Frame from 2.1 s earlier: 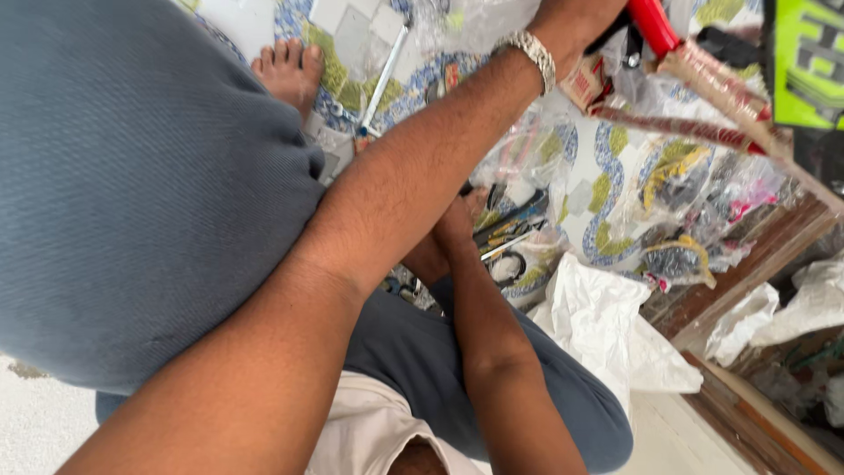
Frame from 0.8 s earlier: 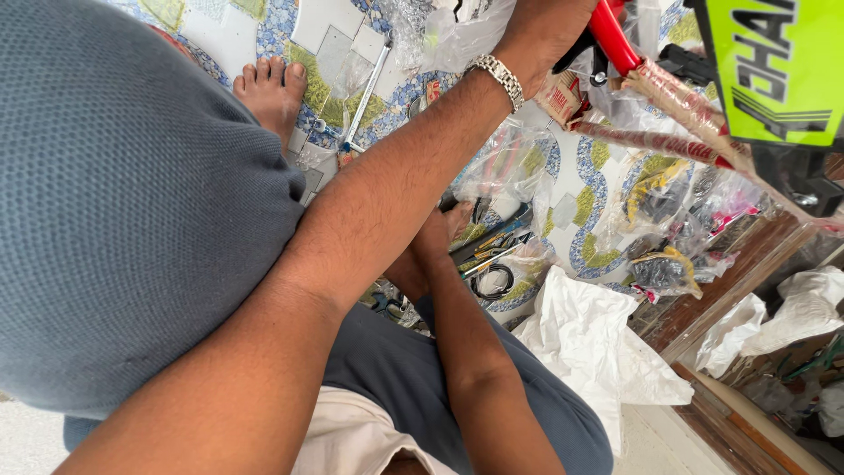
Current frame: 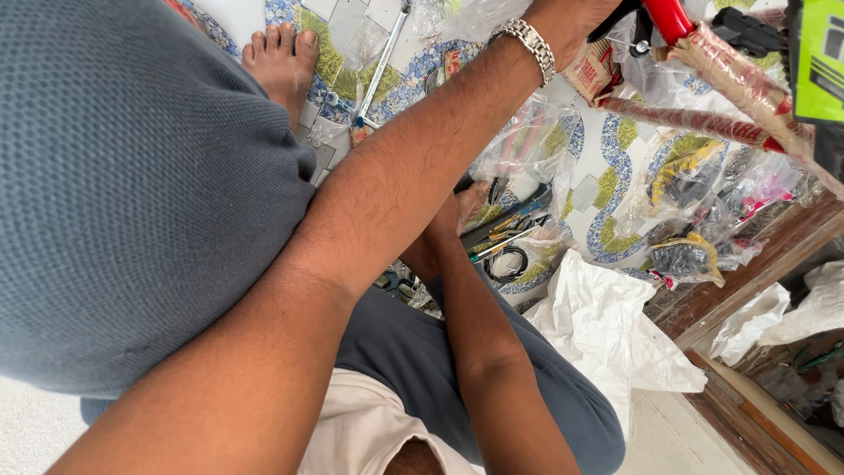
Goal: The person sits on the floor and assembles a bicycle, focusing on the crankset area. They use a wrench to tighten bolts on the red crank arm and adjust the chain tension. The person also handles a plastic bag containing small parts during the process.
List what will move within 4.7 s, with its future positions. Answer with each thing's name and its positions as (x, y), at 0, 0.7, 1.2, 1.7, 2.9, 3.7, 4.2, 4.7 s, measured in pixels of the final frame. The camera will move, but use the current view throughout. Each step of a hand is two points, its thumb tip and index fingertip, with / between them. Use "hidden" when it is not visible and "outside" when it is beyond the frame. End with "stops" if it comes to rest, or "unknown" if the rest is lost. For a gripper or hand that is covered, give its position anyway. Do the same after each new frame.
right hand: (452, 176)/(460, 171) (453, 178)/(456, 166) (630, 74)/(630, 58) outside outside outside outside outside

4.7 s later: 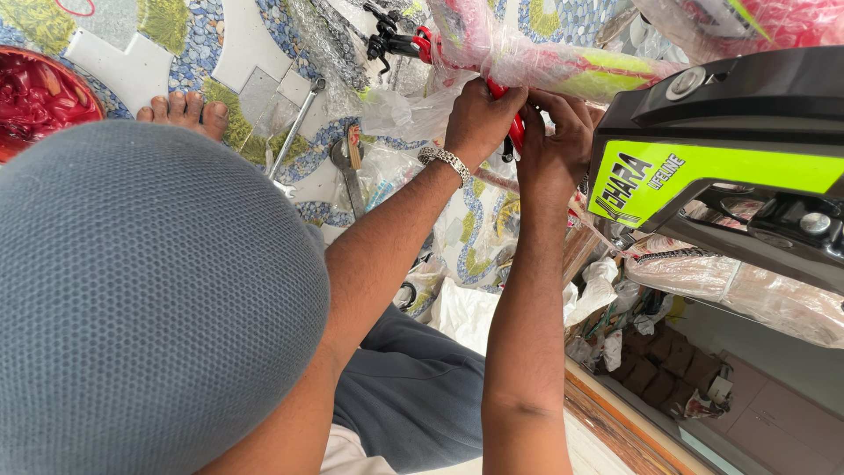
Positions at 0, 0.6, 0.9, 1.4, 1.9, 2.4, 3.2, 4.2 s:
right hand: (526, 105)/(530, 93) (529, 109)/(534, 93) (533, 106)/(535, 91) (529, 104)/(534, 86) (529, 101)/(540, 90) (532, 105)/(536, 83) (533, 103)/(544, 98) (540, 109)/(551, 99)

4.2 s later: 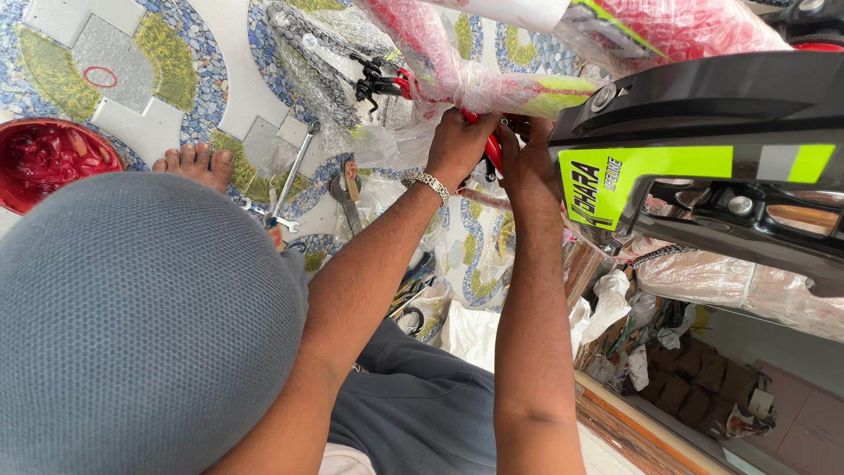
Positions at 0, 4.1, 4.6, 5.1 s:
right hand: (502, 129)/(512, 119) (443, 354)/(445, 354) (433, 357)/(436, 356) (442, 395)/(445, 391)

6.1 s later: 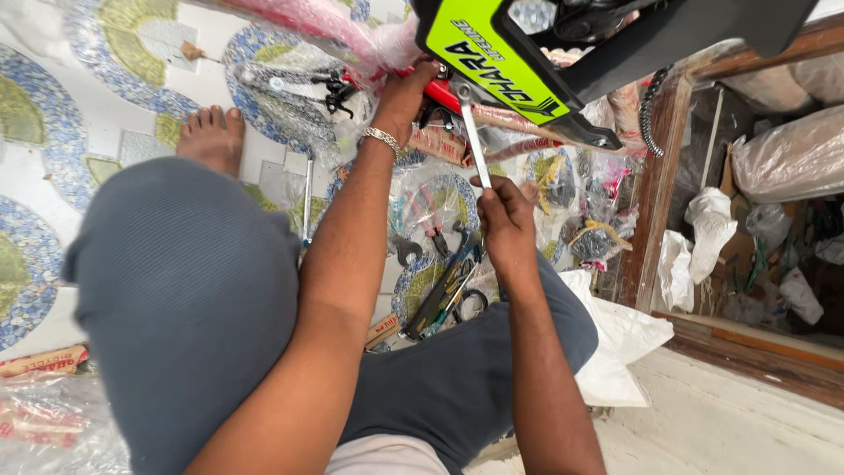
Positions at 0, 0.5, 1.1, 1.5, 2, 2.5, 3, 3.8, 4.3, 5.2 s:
silver ring wrench: (476, 148) (471, 151) (476, 124) (410, 124) (479, 128) (424, 139) (480, 125) (454, 122) (437, 134) (463, 134)
right hand: (483, 191)/(473, 180) (477, 168)/(452, 172) (485, 130)/(474, 142) (409, 130)/(399, 128) (478, 116)/(470, 134) (422, 128)/(410, 133) (478, 112)/(473, 135) (457, 120)/(447, 133) (439, 115)/(429, 117) (461, 113)/(451, 121)

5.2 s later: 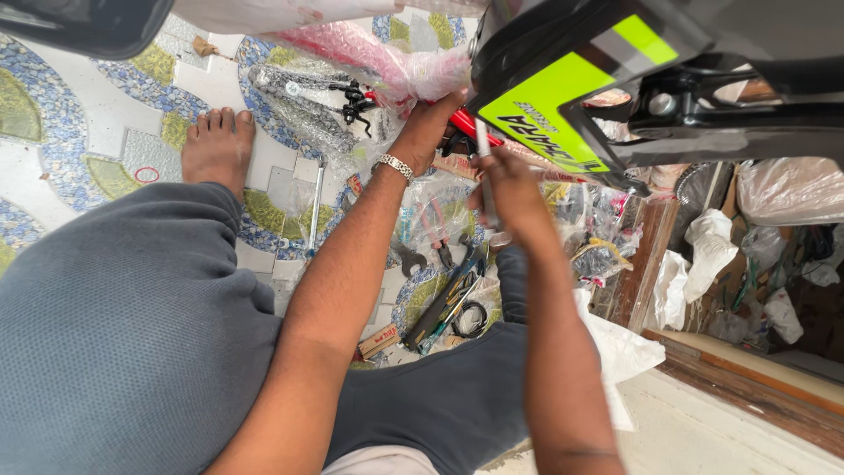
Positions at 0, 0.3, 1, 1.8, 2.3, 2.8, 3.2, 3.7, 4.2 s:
silver ring wrench: (487, 174) (438, 160) (504, 171) (422, 157) (399, 144) (401, 135) (420, 132) (432, 117) (452, 142)
left hand: (459, 96)/(468, 99) (462, 92)/(469, 97) (462, 95)/(468, 94) (453, 93)/(466, 110) (432, 108)/(447, 128) (424, 100)/(435, 124) (432, 99)/(440, 118) (436, 124)/(423, 120) (423, 143)/(406, 139)
right hand: (488, 154)/(475, 158) (446, 146)/(433, 147) (502, 156)/(495, 175) (435, 134)/(425, 138) (424, 120)/(417, 129) (426, 115)/(417, 115) (438, 112)/(429, 109) (430, 105)/(423, 111) (458, 148)/(443, 146)

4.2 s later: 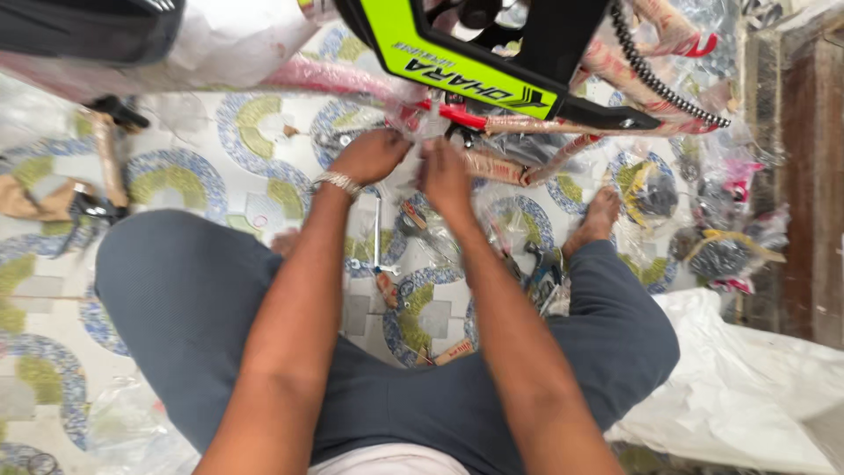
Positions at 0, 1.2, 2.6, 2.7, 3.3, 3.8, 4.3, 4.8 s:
silver ring wrench: (429, 139) (401, 155) (430, 159) (453, 158) (467, 164) (410, 158) (395, 139) (385, 141)
left hand: (408, 144)/(402, 148) (422, 128)/(403, 145) (451, 151)/(453, 125) (462, 150)/(458, 126) (463, 152)/(459, 130) (453, 164)/(461, 146) (465, 148)/(429, 133) (465, 155)/(440, 132)
right hand: (429, 140)/(426, 145) (411, 133)/(399, 140) (431, 132)/(425, 156) (445, 135)/(442, 161) (464, 144)/(464, 168) (414, 134)/(404, 152) (409, 124)/(397, 133) (386, 125)/(380, 132)

